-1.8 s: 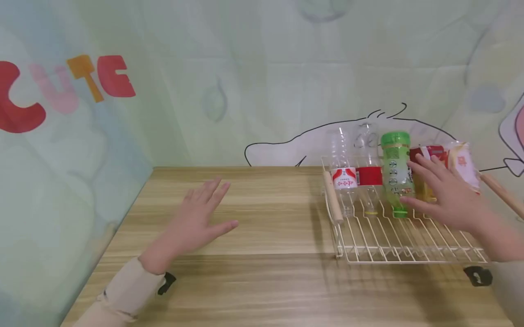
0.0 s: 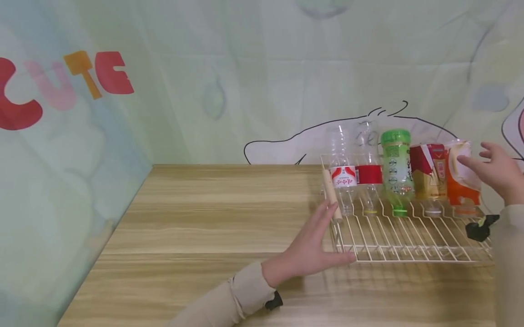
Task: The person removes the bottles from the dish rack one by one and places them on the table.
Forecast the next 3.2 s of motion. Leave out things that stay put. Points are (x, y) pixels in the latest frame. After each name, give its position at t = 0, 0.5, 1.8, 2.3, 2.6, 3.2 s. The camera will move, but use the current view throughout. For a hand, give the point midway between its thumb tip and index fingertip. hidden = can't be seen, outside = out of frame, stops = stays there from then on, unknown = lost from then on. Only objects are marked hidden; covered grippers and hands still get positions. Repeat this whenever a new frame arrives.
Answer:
orange and white bottle: (463, 177) (463, 177) (466, 165) (480, 145) (477, 127) (437, 111)
left hand: (336, 225) (338, 229) (338, 229) (328, 220) (317, 208) (296, 184)
right hand: (461, 151) (457, 164) (460, 159) (475, 138) (470, 121) (422, 112)

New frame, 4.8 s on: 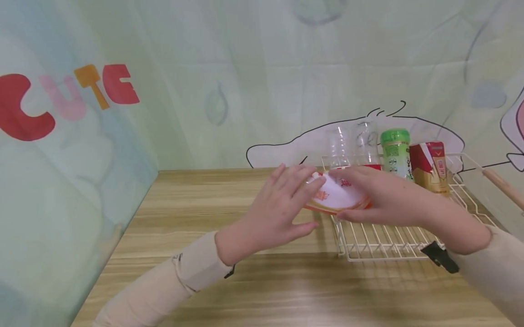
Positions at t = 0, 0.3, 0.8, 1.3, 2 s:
orange and white bottle: (342, 193) (334, 199) (326, 204) (326, 209) (319, 203)
left hand: (310, 201) (309, 206) (305, 206) (303, 208) (294, 204)
right hand: (322, 196) (317, 202) (313, 205) (311, 207) (317, 194)

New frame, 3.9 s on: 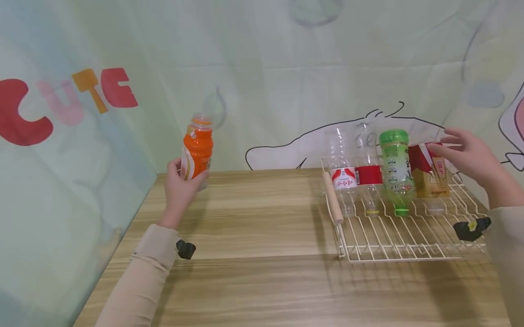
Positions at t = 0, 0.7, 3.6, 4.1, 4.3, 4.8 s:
orange and white bottle: (197, 152) (177, 161) (160, 181) (155, 177) stops
red and gold bottle: (430, 175) (430, 175) (437, 168) (446, 155) (441, 150) hidden
left hand: (189, 165) (171, 173) (150, 184) (142, 170) (144, 160) unknown
right hand: (425, 137) (435, 150) (430, 156) (437, 144) (431, 139) unknown

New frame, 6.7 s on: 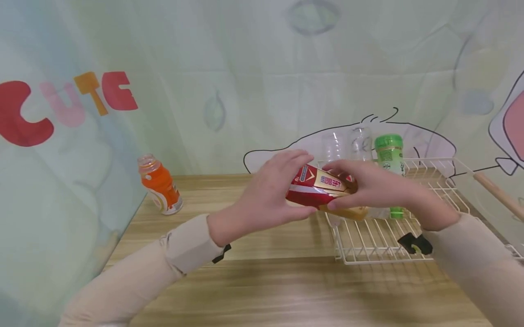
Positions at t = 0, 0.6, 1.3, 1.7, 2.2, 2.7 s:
red and gold bottle: (329, 193) (323, 200) (318, 203) (316, 205) (311, 203) (293, 184)
left hand: (305, 184) (304, 196) (299, 203) (297, 204) (292, 203) (273, 189)
right hand: (314, 190) (303, 196) (298, 200) (296, 202) (296, 197) (311, 168)

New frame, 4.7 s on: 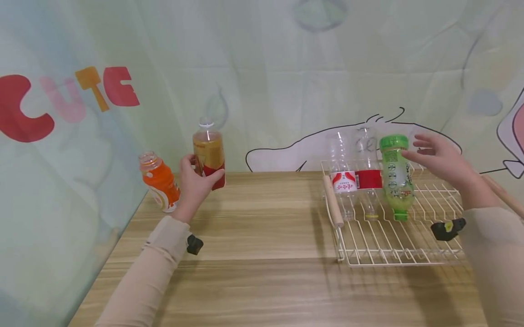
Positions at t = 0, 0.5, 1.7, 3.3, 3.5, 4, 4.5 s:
red and gold bottle: (210, 156) (205, 162) (204, 172) stops
green bottle: (397, 176) (397, 176) (397, 176) hidden (409, 167) (411, 154) (401, 149)
left hand: (201, 162) (198, 168) (196, 178) (196, 179) (195, 177) (193, 167) (201, 158)
right hand: (396, 143) (396, 150) (387, 167) unknown

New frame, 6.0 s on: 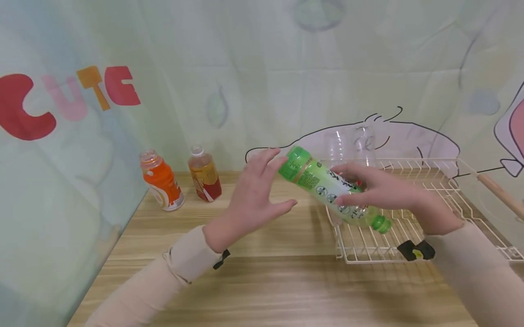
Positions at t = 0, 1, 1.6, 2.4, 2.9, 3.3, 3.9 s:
green bottle: hidden (326, 212) (327, 216) (325, 211) (310, 194) (288, 174) (270, 151)

